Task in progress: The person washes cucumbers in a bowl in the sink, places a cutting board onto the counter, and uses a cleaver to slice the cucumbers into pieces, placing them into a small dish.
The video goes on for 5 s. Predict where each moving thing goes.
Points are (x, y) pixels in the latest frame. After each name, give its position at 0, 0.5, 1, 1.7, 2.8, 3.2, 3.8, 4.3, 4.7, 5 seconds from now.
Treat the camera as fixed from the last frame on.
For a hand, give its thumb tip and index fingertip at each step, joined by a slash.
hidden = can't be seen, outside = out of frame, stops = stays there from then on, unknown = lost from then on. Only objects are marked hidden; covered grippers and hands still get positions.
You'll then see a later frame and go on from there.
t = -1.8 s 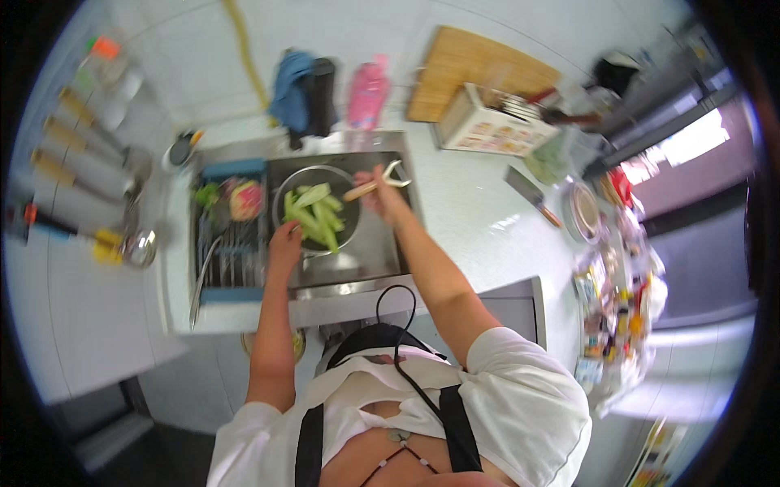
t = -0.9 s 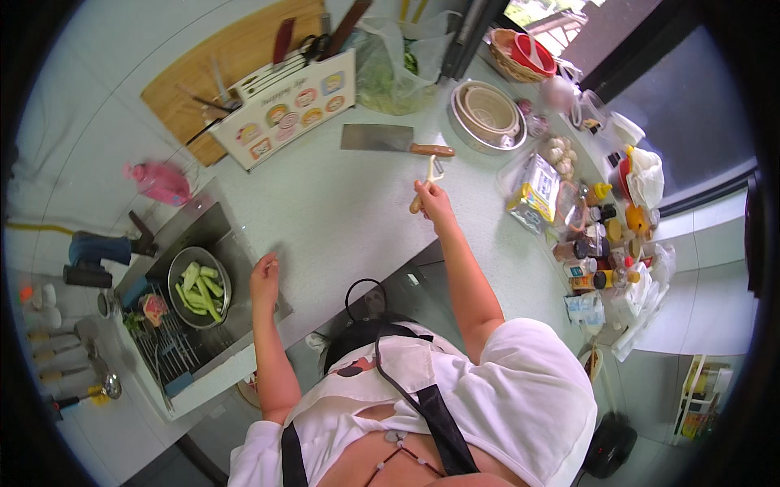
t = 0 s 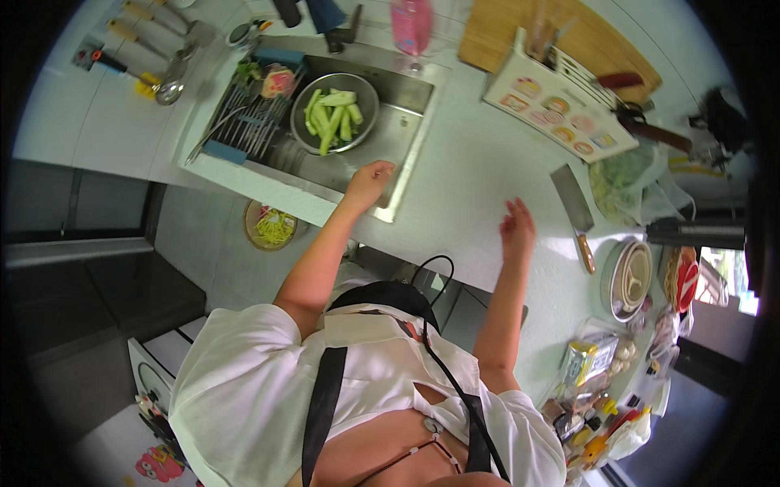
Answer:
round steel bowl: (335, 113) (335, 113) (351, 119) (342, 118) (342, 118) (342, 118) (345, 121) (345, 119) (359, 125) (352, 123)
left hand: (390, 172)/(391, 168) (306, 153)/(310, 150) (282, 158)/(288, 154) (299, 142)/(302, 138) (313, 138)/(313, 134) (312, 138)/(313, 136) (310, 137)/(304, 134) (309, 137)/(304, 129) (323, 146)/(309, 129) (316, 145)/(304, 130)
right hand: (517, 205)/(517, 199) (374, 152)/(387, 149) (373, 148)/(377, 154) (371, 30)/(377, 28) (346, 139)/(365, 128) (356, 120)/(357, 104) (386, 119)/(397, 112) (387, 118)/(399, 113) (401, 135)/(414, 130) (391, 138)/(404, 131)

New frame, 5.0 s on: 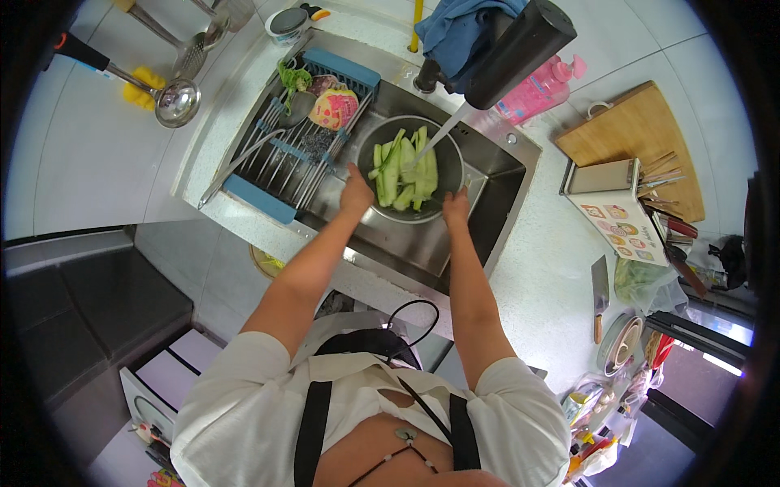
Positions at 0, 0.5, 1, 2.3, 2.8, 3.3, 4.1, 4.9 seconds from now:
left hand: (364, 187)/(349, 164) (363, 197)/(350, 170) (376, 155)/(363, 152) (388, 164)/(383, 161) (374, 160)/(363, 159) (387, 162)/(387, 161) (395, 158)/(387, 159) (378, 192)/(374, 157)
right hand: (448, 193)/(461, 185) (446, 193)/(456, 191) (429, 167)/(438, 156) (401, 170)/(403, 166) (428, 173)/(440, 162) (413, 159)/(422, 157) (406, 165)/(419, 161) (407, 182)/(412, 154)

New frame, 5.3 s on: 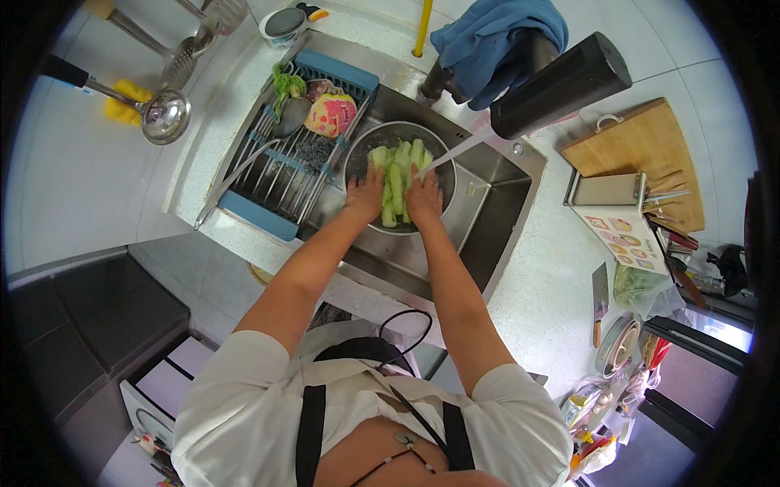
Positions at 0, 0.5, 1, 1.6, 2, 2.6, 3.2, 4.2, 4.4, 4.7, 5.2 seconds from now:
round steel bowl: (400, 177) (400, 177) (400, 177) (400, 177) (401, 175) (402, 179) (411, 188) stops
bunch of peeled cucumber pieces: (397, 177) (396, 178) (400, 176) (400, 178) (399, 177) (399, 180) (403, 172) (415, 192) stops
black faucet handle: hidden hidden (486, 109) (493, 116) (499, 105) hidden hidden hidden (488, 77) stops
left hand: (373, 198)/(379, 165) (369, 171)/(371, 165) (395, 203)/(385, 165) (375, 180)/(377, 169) (357, 185)/(347, 166) (367, 192)/(349, 168) (389, 217)/(390, 173) (377, 214)/(379, 196) (398, 218)/(396, 192) (451, 253)/(444, 232) (603, 183)/(608, 168)
right hand: (407, 192)/(415, 165) (468, 148)/(466, 141) (475, 105)/(485, 94) (492, 91)/(492, 81) (489, 84)/(492, 80) (441, 203)/(459, 188) (405, 199)/(411, 176) (451, 230)/(456, 219) (485, 241)/(492, 224) (563, 267)/(562, 259) (676, 275)/(675, 271)

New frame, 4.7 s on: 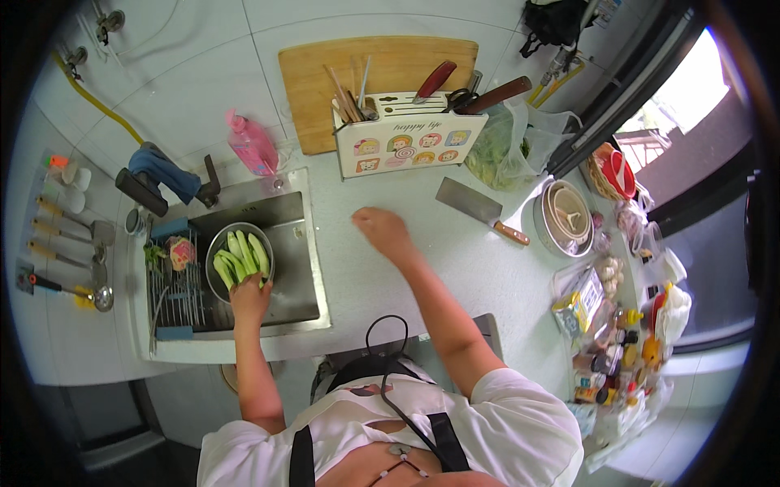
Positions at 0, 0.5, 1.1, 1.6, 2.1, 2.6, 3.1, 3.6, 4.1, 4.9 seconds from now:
wooden cutting board: (375, 88) (375, 88) (380, 84) (384, 93) (380, 40) outside (433, 288) (415, 303) (396, 304) (393, 297)
black chopstick: hidden (362, 180) (362, 180) (362, 180) (362, 180) (362, 180) (362, 180) (362, 180) (362, 180) (344, 214)
left hand: (269, 284)/(259, 274) (289, 152)/(284, 139) (292, 76)/(296, 50) (294, 76)/(294, 64) (267, 23)/(268, 12) outside (209, 335)/(148, 260) (317, 290)/(310, 259) (322, 258)/(312, 245) (314, 252)/(312, 253)
right hand: (355, 223)/(355, 218) (442, 108)/(443, 107) (418, 50)/(415, 44) (419, 59)/(417, 52) (430, 9)/(432, 1) outside (624, 269)/(648, 222) (474, 273)/(469, 250) (424, 252)/(422, 244) (361, 221)/(366, 213)

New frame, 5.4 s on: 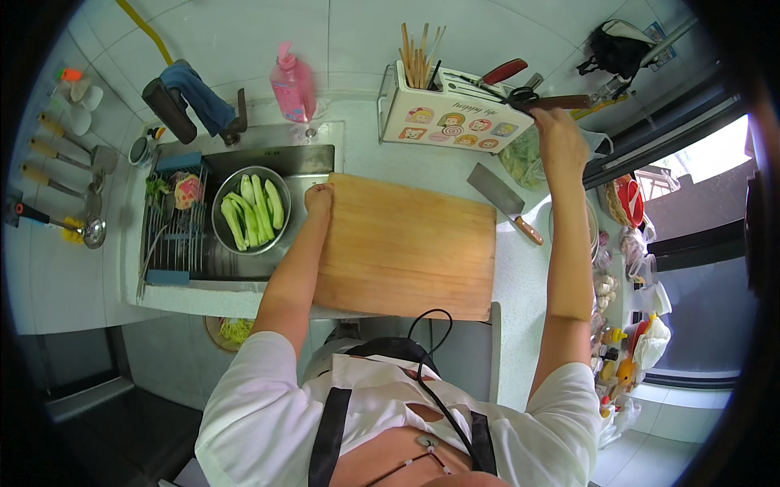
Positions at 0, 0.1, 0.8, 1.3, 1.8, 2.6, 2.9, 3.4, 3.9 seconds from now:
thick tapered cucumber piece: hidden hidden hidden hidden (241, 214) (242, 203) (238, 201) (228, 196) (217, 198)
black chopstick: (494, 93) (490, 82) (454, 76) (459, 70) stops
left hand: (331, 183)/(330, 186) (330, 177)/(329, 180) (329, 232)/(334, 228) (274, 260)/(276, 254) (255, 226)/(253, 226) (255, 213)/(253, 206) (245, 218)/(240, 206) (232, 207)/(234, 201) (218, 205)/(222, 202)
right hand: (537, 124)/(533, 115) (533, 102)/(528, 93) (461, 74)/(461, 71) (358, 225)/(356, 215) (288, 209)/(294, 197) (262, 212)/(273, 208) (272, 209)/(277, 206) (271, 213)/(275, 212) (264, 217)/(270, 214)

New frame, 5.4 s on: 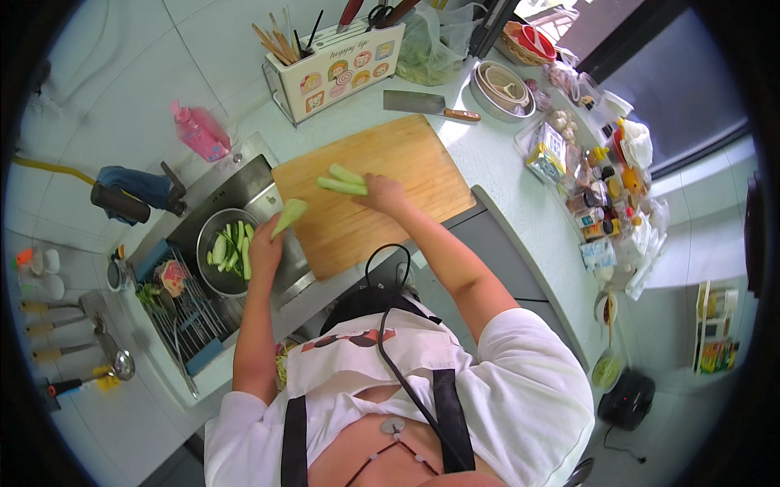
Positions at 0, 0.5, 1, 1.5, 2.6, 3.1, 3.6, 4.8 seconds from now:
thick tapered cucumber piece: (286, 218) (367, 184) (358, 195) (358, 193) (359, 190) (357, 202) (357, 203) (361, 210)
pair of long cucumber pieces: (347, 181) (387, 162) (394, 163) stops
cleaver with wooden handle: (425, 105) (425, 105) (414, 108) (426, 104) (382, 174) (378, 184) (373, 186) (349, 173)
left hand: (277, 232)/(276, 214) (352, 197)/(362, 177) (367, 213)/(355, 199) (376, 207)/(367, 192) (376, 203)/(375, 188) (372, 216)/(373, 205) (372, 218)/(373, 204) (363, 228)/(364, 217)
right hand: (358, 201)/(365, 182) (403, 174)/(398, 148) (458, 120)/(454, 112) (459, 125)/(460, 117) (422, 180)/(425, 178) (419, 190)/(420, 188) (415, 191)/(415, 187) (378, 181)/(378, 173)

